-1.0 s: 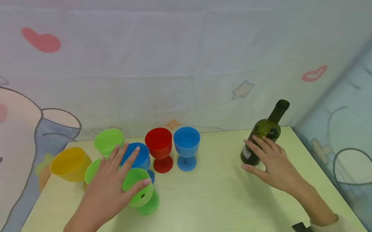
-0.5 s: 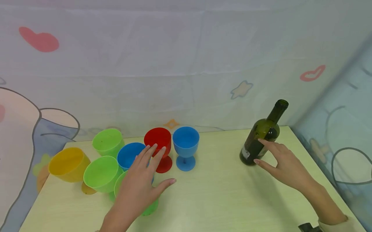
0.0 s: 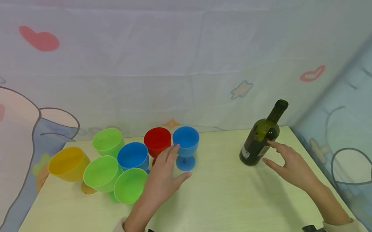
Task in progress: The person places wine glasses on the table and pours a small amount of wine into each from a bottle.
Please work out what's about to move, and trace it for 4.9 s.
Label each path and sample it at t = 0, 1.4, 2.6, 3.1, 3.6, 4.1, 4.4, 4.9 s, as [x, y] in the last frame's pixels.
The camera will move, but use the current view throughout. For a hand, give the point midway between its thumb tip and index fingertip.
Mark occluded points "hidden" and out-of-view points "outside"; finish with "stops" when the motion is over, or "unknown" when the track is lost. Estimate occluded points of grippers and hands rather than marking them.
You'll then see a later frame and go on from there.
blue plastic goblet: [186, 144] [186, 144] [188, 143] [192, 144] [196, 149] [198, 155] [198, 159] [198, 163]
dark green wine bottle: [263, 135] [263, 135] [263, 135] [263, 134] [263, 134] [262, 137] [261, 140] [262, 144]
left hand: [184, 157] [189, 138] [187, 135] [191, 138] [195, 141] [198, 147] [198, 152] [197, 155]
right hand: [260, 149] [268, 138] [263, 128] [261, 129] [259, 130] [256, 135] [255, 138] [255, 141]

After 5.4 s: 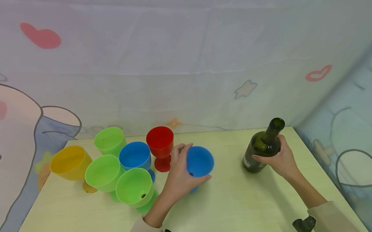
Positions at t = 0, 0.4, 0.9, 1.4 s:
dark green wine bottle: [263, 146] [264, 149] [257, 151] [252, 156]
right hand: [257, 144] [257, 146] [250, 151] [246, 154]

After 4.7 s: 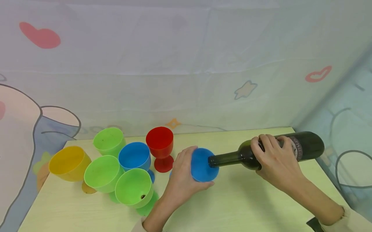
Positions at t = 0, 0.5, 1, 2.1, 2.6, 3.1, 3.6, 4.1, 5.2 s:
dark green wine bottle: [267, 151] [268, 151] [270, 149] [269, 148] [268, 150] [264, 156] [260, 162] [257, 156] [283, 156]
right hand: [250, 151] [251, 150] [253, 147] [252, 146] [252, 148] [249, 154] [248, 159] [253, 155] [277, 150]

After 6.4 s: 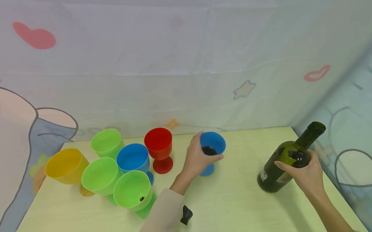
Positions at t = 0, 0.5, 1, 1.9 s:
blue plastic goblet: [212, 148] [217, 144] stops
left hand: [209, 141] [215, 136] [216, 135] [206, 141]

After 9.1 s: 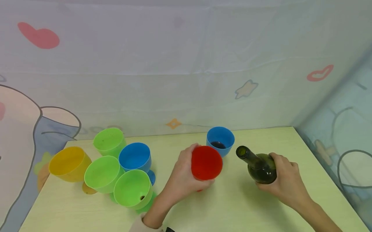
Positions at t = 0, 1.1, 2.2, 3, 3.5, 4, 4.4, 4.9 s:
dark green wine bottle: [262, 168] [273, 170] [282, 164] [285, 163] [287, 162] [289, 161] stops
right hand: [257, 166] [258, 166] [263, 161] [265, 159] stops

